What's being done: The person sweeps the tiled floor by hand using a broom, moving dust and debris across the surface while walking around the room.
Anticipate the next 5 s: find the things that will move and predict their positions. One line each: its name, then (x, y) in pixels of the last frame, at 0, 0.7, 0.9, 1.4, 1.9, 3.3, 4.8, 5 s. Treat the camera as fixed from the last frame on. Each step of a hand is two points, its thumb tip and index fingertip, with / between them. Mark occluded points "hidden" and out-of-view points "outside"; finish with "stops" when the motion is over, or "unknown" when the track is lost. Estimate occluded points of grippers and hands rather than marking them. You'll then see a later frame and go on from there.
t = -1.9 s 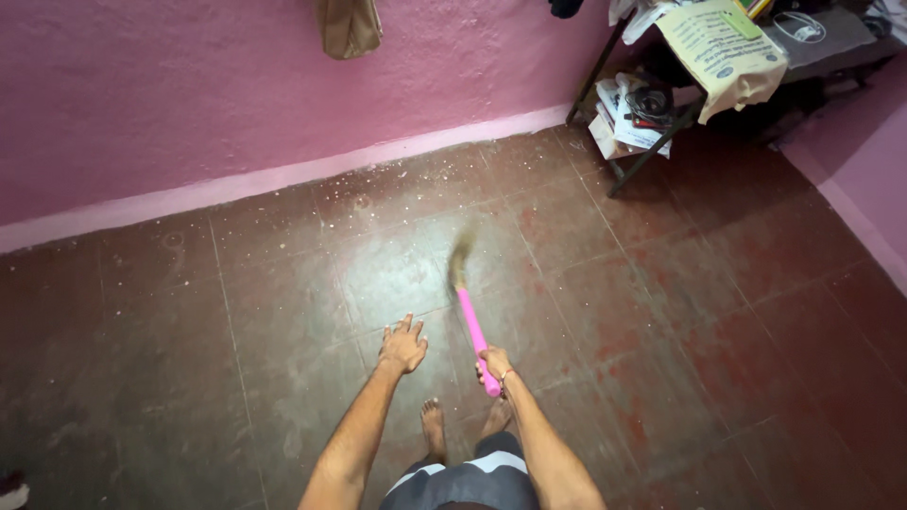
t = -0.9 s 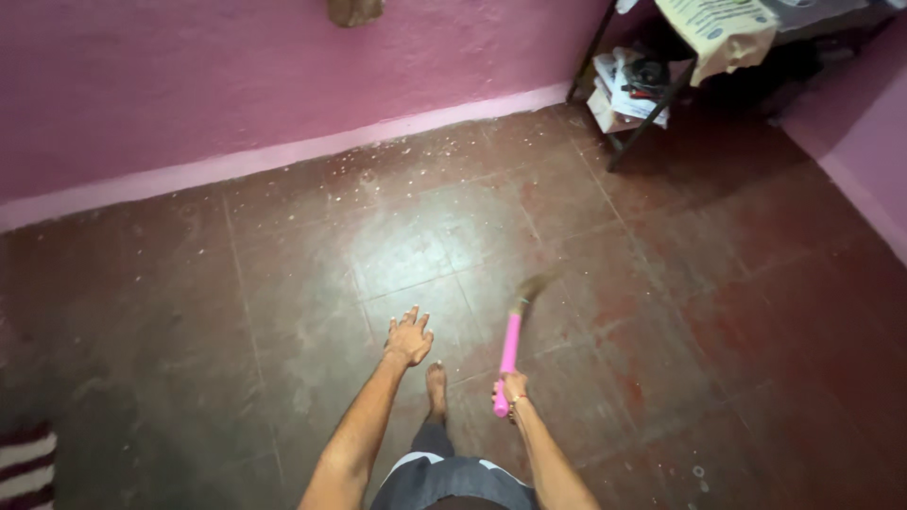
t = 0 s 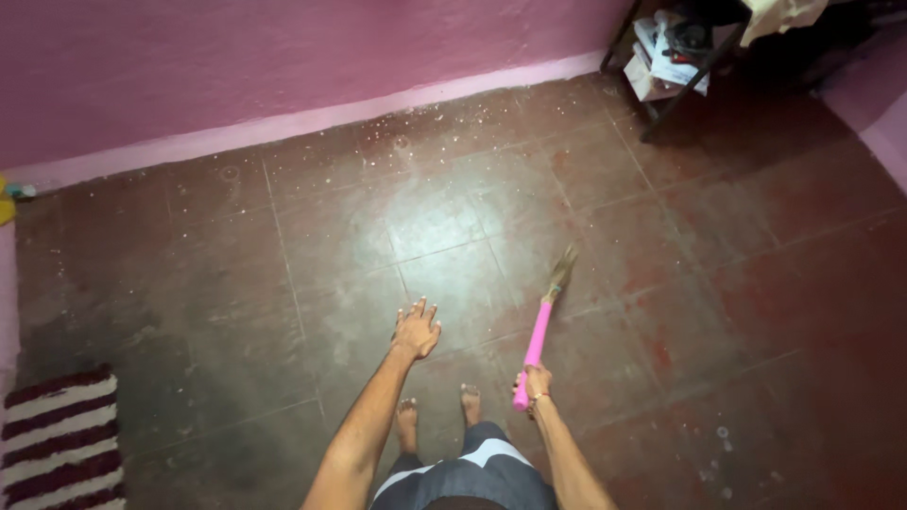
grass broom with pink handle: (541, 324) (458, 306) (522, 334) (487, 372) (577, 344) (738, 349) (709, 298) (699, 281)
left hand: (440, 324)/(434, 304) (392, 348)/(389, 325) (396, 353)/(394, 329) (434, 357)/(435, 334) (484, 354)/(484, 332) (595, 309)/(588, 289) (670, 298)/(656, 279) (672, 294)/(658, 275)
right hand: (522, 354)/(523, 345) (465, 365)/(471, 346) (514, 379)/(515, 368) (475, 408)/(477, 395) (576, 397)/(582, 374) (720, 367)/(716, 354) (719, 330)/(705, 318) (726, 326)/(716, 309)

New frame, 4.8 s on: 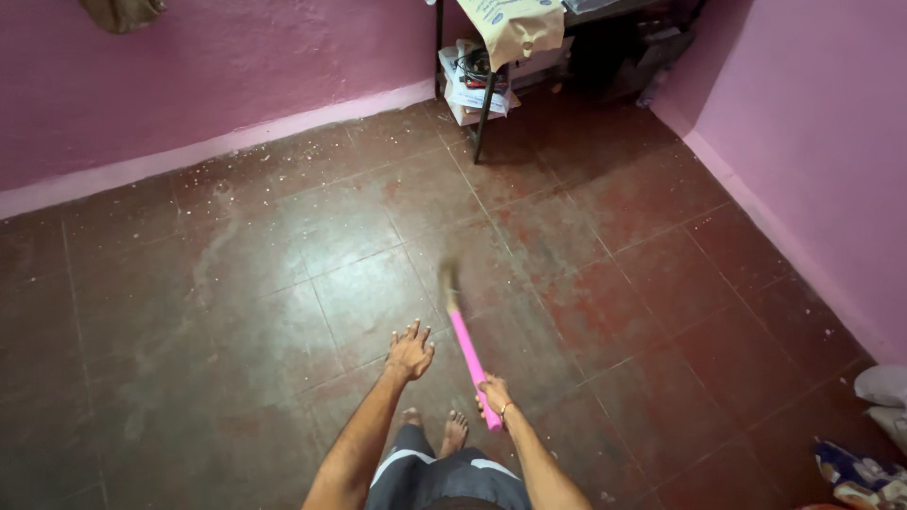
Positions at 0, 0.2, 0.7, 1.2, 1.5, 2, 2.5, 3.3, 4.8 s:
grass broom with pink handle: (465, 341) (462, 323) (564, 340) (453, 331) (523, 321) (582, 371) (557, 338) (569, 372) (717, 342)
left hand: (434, 345)/(428, 324) (434, 341)/(428, 320) (424, 346)/(417, 326) (428, 355)/(422, 334) (431, 359)/(424, 338) (480, 374)/(469, 352) (496, 369)/(483, 347) (539, 383)/(524, 361) (612, 382)/(591, 361)
right hand: (471, 376)/(466, 363) (484, 369)/(485, 349) (550, 357)/(549, 352) (470, 374)/(471, 356) (534, 365)/(533, 345) (576, 395)/(569, 394) (584, 382)/(578, 361) (595, 413)/(587, 392) (730, 379)/(717, 361)

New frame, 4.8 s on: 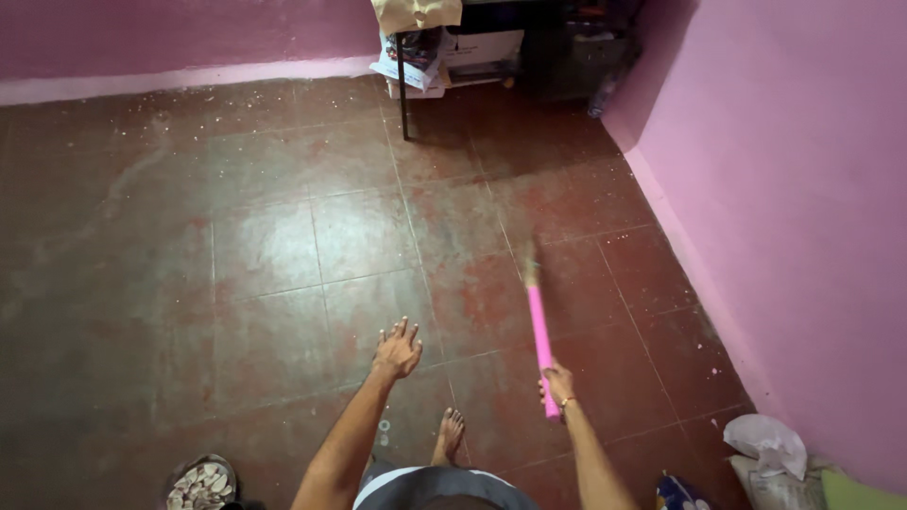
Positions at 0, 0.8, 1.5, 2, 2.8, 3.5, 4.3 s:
grass broom with pink handle: (540, 326) (483, 325) (524, 353) (524, 330) (488, 318) (623, 322) (611, 308)
left hand: (422, 341)/(416, 320) (438, 345)/(432, 323) (445, 355)/(439, 334) (445, 350)/(439, 328) (439, 336)/(434, 318) (488, 347)/(479, 327) (520, 336)/(509, 316)
right hand: (538, 362)/(539, 345) (502, 374)/(504, 354) (517, 384)/(514, 383) (531, 376)/(536, 358) (495, 360)/(497, 346) (610, 346)/(605, 345) (620, 348)/(620, 335)

